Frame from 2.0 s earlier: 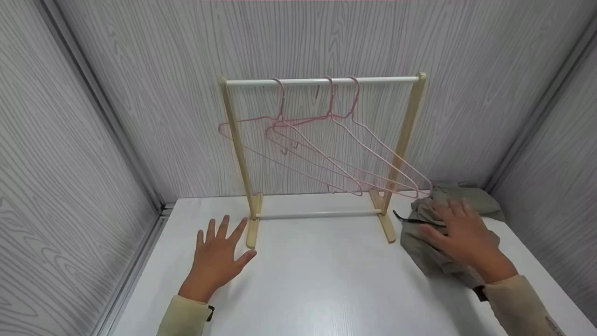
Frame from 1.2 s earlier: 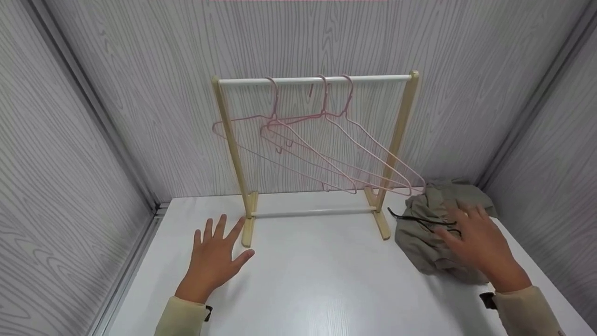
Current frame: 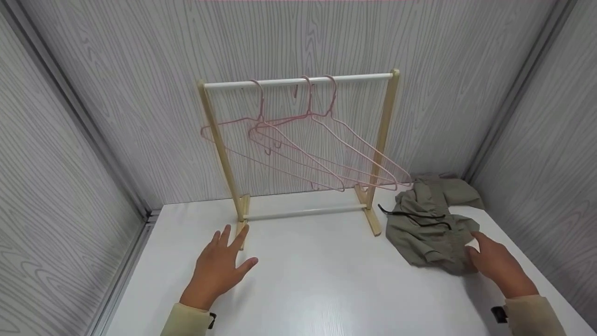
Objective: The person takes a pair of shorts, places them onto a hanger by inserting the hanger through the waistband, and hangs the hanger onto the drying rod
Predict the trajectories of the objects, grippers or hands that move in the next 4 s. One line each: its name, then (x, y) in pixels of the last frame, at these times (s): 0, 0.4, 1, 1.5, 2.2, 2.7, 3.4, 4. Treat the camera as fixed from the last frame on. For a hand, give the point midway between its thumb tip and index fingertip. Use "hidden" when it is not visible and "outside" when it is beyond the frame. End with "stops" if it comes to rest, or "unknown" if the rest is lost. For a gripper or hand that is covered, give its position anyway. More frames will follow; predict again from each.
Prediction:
olive-gray drawstring shorts: (429, 224) (429, 224) (429, 224) (428, 224) (426, 222) (425, 230) (409, 239) (393, 250)
left hand: (248, 237) (254, 240) (257, 248) (258, 248) (257, 247) (257, 247) (262, 246) (269, 245)
right hand: (466, 235) (462, 243) (462, 257) (459, 250) (446, 230) (438, 230) (414, 229) (379, 219)

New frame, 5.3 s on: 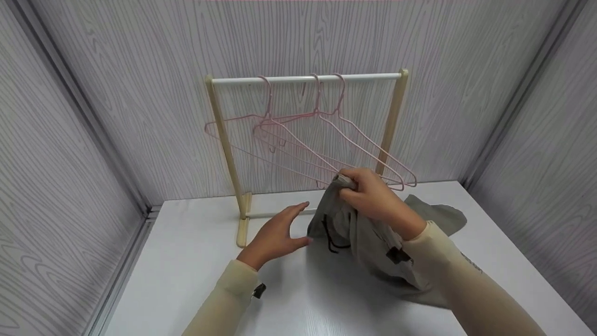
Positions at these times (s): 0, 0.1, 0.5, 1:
olive-gray drawstring shorts: (368, 241) (366, 241) (366, 231) (365, 227)
left hand: (307, 216) (306, 217) (303, 217) (293, 212)
right hand: (342, 186) (339, 183) (338, 165) (345, 154)

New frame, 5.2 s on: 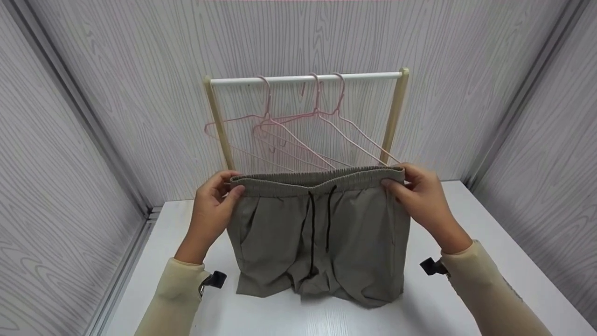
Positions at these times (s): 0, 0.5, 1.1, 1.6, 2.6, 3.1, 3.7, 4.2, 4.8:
olive-gray drawstring shorts: hidden (318, 240) (318, 244) (319, 248) (318, 253) (318, 255) (316, 263) (316, 270) (315, 271)

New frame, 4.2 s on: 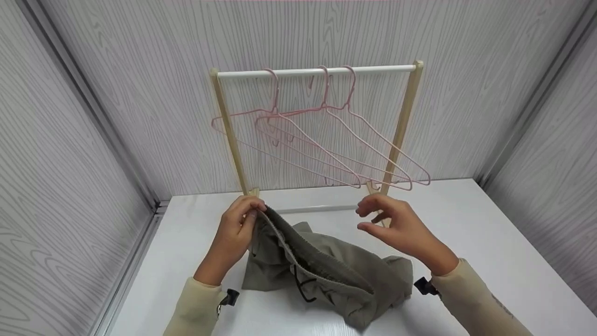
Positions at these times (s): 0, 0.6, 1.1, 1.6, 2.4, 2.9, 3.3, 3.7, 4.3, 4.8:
pink wire hanger: (278, 134) (278, 134) (278, 134) (276, 134) (274, 137) (276, 134) (281, 124) (288, 122) (317, 137) (343, 156)
right hand: (354, 213) (333, 170) (324, 166) (321, 170) (313, 167) (318, 163) (324, 159) (339, 161) (373, 183) (400, 206)

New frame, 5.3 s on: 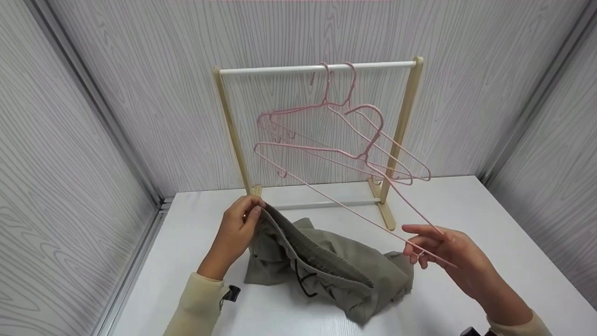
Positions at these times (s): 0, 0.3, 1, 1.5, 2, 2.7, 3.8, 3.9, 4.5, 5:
olive-gray drawstring shorts: (324, 264) (323, 265) (324, 265) (323, 265) (323, 264) (323, 263) (319, 263) (318, 263) (314, 263) (309, 265)
pink wire hanger: (354, 180) (363, 198) (370, 225) (367, 238) (364, 238) (362, 231) (348, 224) (346, 223) (325, 223) (314, 225)
right hand: (418, 228) (426, 245) (441, 269) (440, 277) (437, 274) (435, 265) (419, 248) (417, 247) (399, 239) (389, 238)

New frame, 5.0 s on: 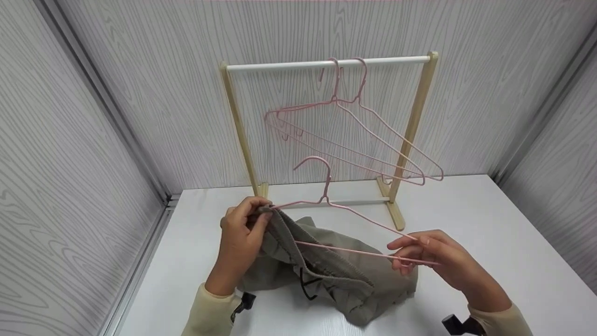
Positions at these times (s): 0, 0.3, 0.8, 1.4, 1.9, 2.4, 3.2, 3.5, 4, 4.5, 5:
olive-gray drawstring shorts: (317, 266) (314, 267) (309, 268) (307, 267) (306, 268) (305, 268) (305, 263) (307, 261) (306, 260) (305, 259) (310, 256)
pink wire hanger: (323, 225) (319, 226) (307, 231) (306, 232) (303, 232) (302, 232) (291, 226) (287, 224) (280, 222) stops
left hand: (268, 203) (272, 205) (279, 208) (279, 210) (277, 209) (276, 210) (266, 204) (264, 203) (255, 199) stops
right hand: (400, 239) (395, 242) (385, 246) (391, 235) (362, 266) (360, 294) (380, 264) (397, 265) (400, 268) (404, 264) (412, 248)

